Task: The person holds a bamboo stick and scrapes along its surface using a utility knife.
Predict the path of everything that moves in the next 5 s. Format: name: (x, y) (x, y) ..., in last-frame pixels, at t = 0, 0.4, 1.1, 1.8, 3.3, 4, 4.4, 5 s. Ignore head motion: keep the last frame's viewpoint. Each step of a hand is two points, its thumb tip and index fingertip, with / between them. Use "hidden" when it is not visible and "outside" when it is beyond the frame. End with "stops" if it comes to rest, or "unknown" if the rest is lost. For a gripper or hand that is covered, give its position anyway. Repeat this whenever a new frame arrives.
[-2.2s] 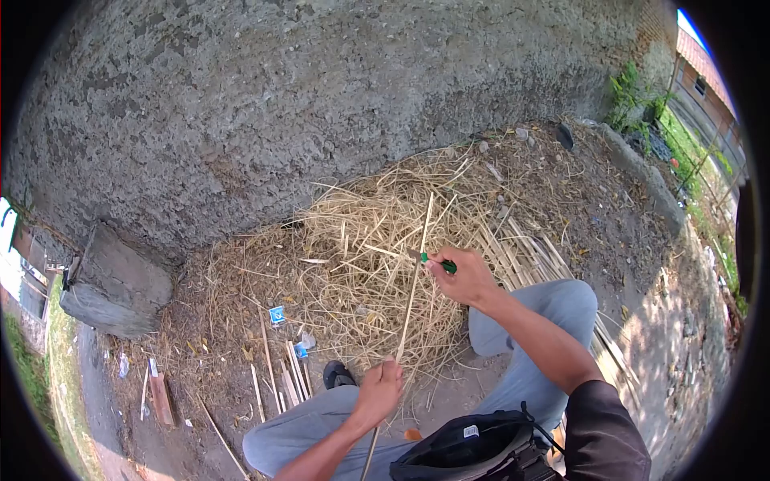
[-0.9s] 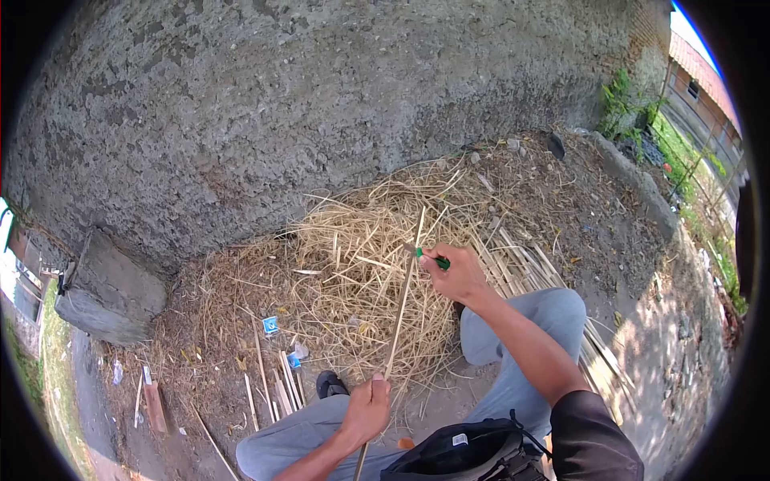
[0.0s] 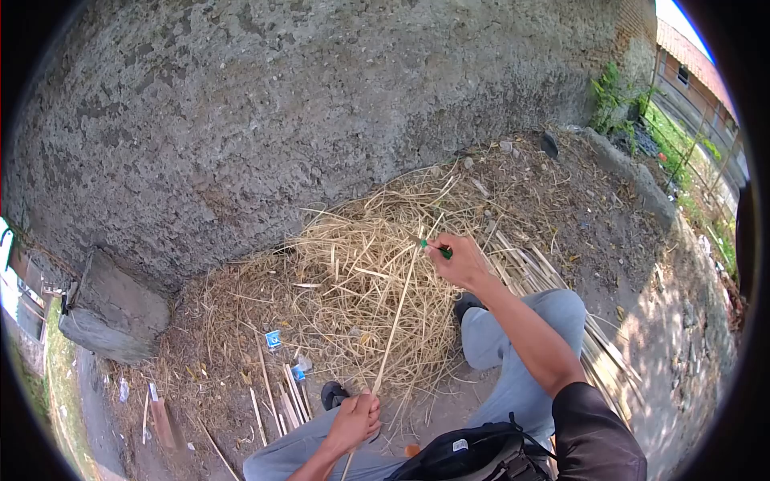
long flat bamboo stick: (381, 368) (364, 366) (374, 360) (363, 356) (364, 354) (375, 375) (354, 365) (357, 363)
green utility knife: (433, 247) (443, 239) (416, 276) (385, 346) (380, 334) (404, 287) (454, 257) (385, 303)
left hand: (371, 390)/(372, 414) (357, 378)/(365, 399) (367, 380)/(372, 392) (385, 389)/(361, 396) (380, 397)/(367, 395) (385, 417)/(374, 414) (362, 408)/(352, 413) (355, 376)/(357, 389)
right hand: (433, 244)/(438, 245) (434, 241)/(437, 247) (415, 277)/(417, 278) (383, 350)/(391, 343) (382, 338)/(386, 334) (401, 289)/(408, 288) (442, 258)/(450, 262) (382, 306)/(392, 305)

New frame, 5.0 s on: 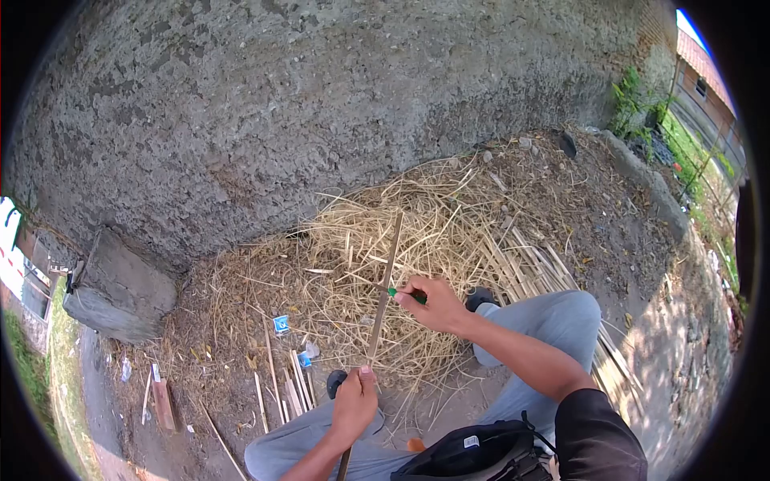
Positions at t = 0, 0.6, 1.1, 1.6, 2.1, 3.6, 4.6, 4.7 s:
long flat bamboo stick: (371, 354) (373, 344) (395, 368) (361, 357) (366, 349) (328, 273) (440, 119) (442, 129)
green utility knife: (404, 293) (395, 323) (434, 262) (462, 265) (421, 280) (463, 242) (447, 257) (446, 259)
left hand: (368, 368)/(368, 381) (365, 371)/(369, 388) (382, 389)/(385, 404) (354, 373)/(354, 389) (360, 368)/(356, 375) (335, 282)/(313, 251) (395, 314)/(380, 302) (418, 324)/(408, 305)
right hand: (401, 297)/(410, 296) (393, 329)/(403, 326) (422, 269)/(430, 269) (452, 266)/(460, 270) (417, 284)/(424, 286) (455, 244)/(449, 231) (430, 253)/(420, 254) (428, 256)/(417, 256)

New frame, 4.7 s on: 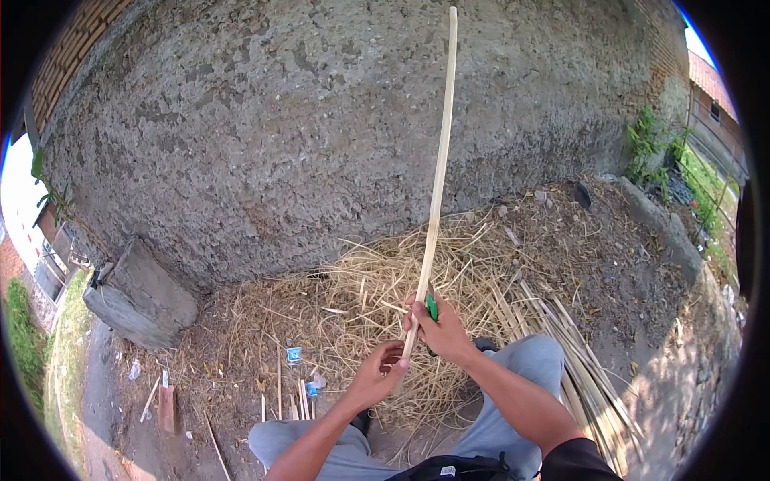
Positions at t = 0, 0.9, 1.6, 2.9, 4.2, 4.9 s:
long flat bamboo stick: (437, 196) (442, 227) (444, 219) (441, 285) (398, 310) (395, 310)
green utility knife: (432, 308) (444, 306) (477, 285) (458, 299) (410, 329) (408, 333)
left hand: (404, 360)/(399, 344) (388, 360)/(391, 359) (379, 360)/(382, 366) (384, 348)/(376, 340) (386, 358)/(386, 374) (379, 370)/(373, 379)
right hand: (416, 304)/(409, 304) (419, 296)/(422, 292) (469, 253)/(458, 257) (432, 287)/(434, 298) (407, 332)/(407, 321) (406, 334)/(408, 330)

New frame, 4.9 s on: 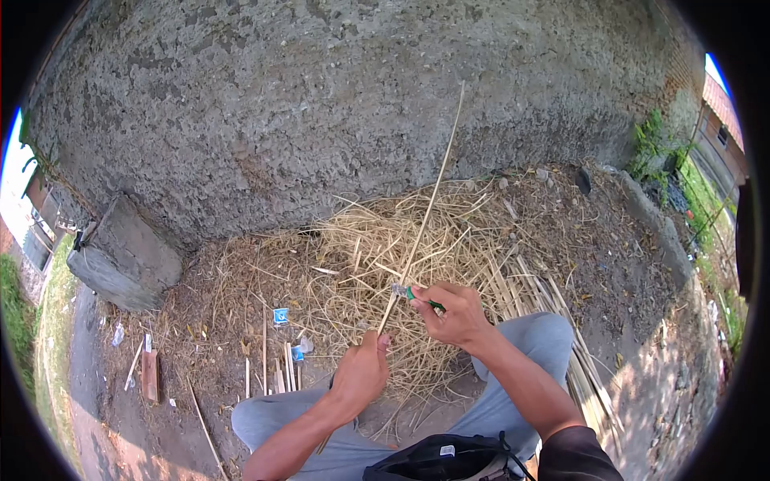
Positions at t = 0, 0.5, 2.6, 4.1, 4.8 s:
long flat bamboo stick: (405, 272) (416, 283) hidden (410, 299) (481, 298)
green utility knife: (420, 298) (449, 258) hidden (417, 348) (477, 271)
left hand: (385, 339)/(376, 349) (386, 361)/(375, 366) unknown
right hand: (418, 300)/(420, 295) (444, 261)/(448, 258) unknown

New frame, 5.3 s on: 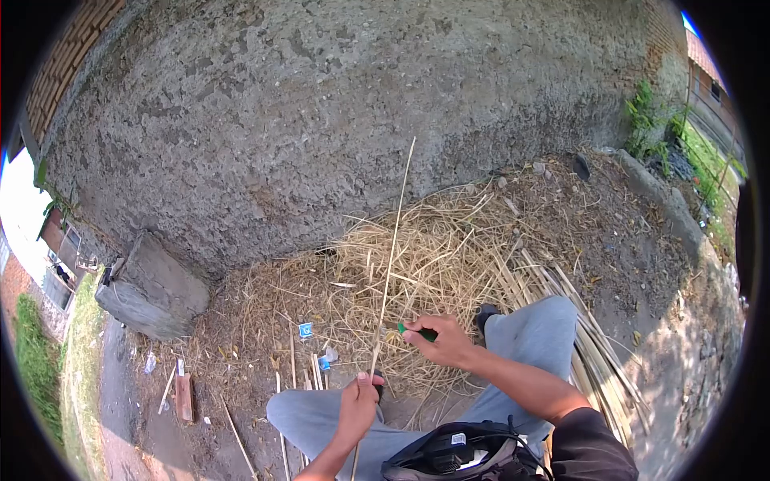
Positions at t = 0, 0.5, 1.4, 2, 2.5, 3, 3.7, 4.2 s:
long flat bamboo stick: (381, 319) (406, 300) (397, 337) (395, 355) (432, 285) (421, 286) (403, 309) (398, 305)
green utility knife: (413, 331) (416, 328) (419, 310) (440, 292) (446, 280) (441, 281) (421, 327) (421, 324)
left hand: (370, 375)/(378, 389) (382, 355)/(395, 372) (374, 412)/(372, 417) (354, 432)/(359, 438) (403, 358)/(401, 365) (407, 327)/(415, 339) (417, 349)/(399, 357) (396, 334)/(397, 347)
right hand: (409, 334)/(413, 329) (412, 332)/(416, 326) (417, 312)/(421, 310) (435, 295)/(435, 294) (429, 285)/(425, 283) (422, 291)/(428, 286) (416, 330)/(419, 323) (419, 322)/(423, 321)

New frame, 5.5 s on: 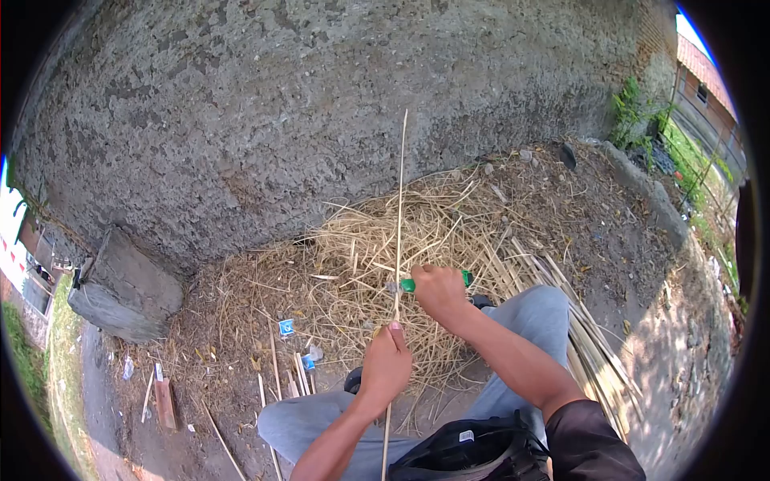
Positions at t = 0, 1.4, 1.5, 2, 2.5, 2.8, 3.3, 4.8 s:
long flat bamboo stick: (397, 301) (414, 383) (408, 389) (430, 317) (403, 272) (395, 272) (394, 261) (322, 294)
green utility knife: (423, 284) (523, 216) (525, 214) (501, 238) (516, 229) (499, 242) (484, 246) (446, 275)
left hand: (396, 325)/(400, 344) (368, 458)/(368, 468) (358, 460)/(363, 473) (352, 440)/(363, 453) (318, 339)/(292, 321) (406, 298)/(388, 269) (362, 287)/(364, 279) (343, 296)/(346, 289)
right hand: (421, 278)/(425, 279) (516, 217)/(518, 217) (521, 222)/(525, 222) (483, 211)/(478, 223) (506, 202)/(506, 207) (492, 215)/(494, 220) (468, 221)/(463, 217) (434, 275)/(427, 263)

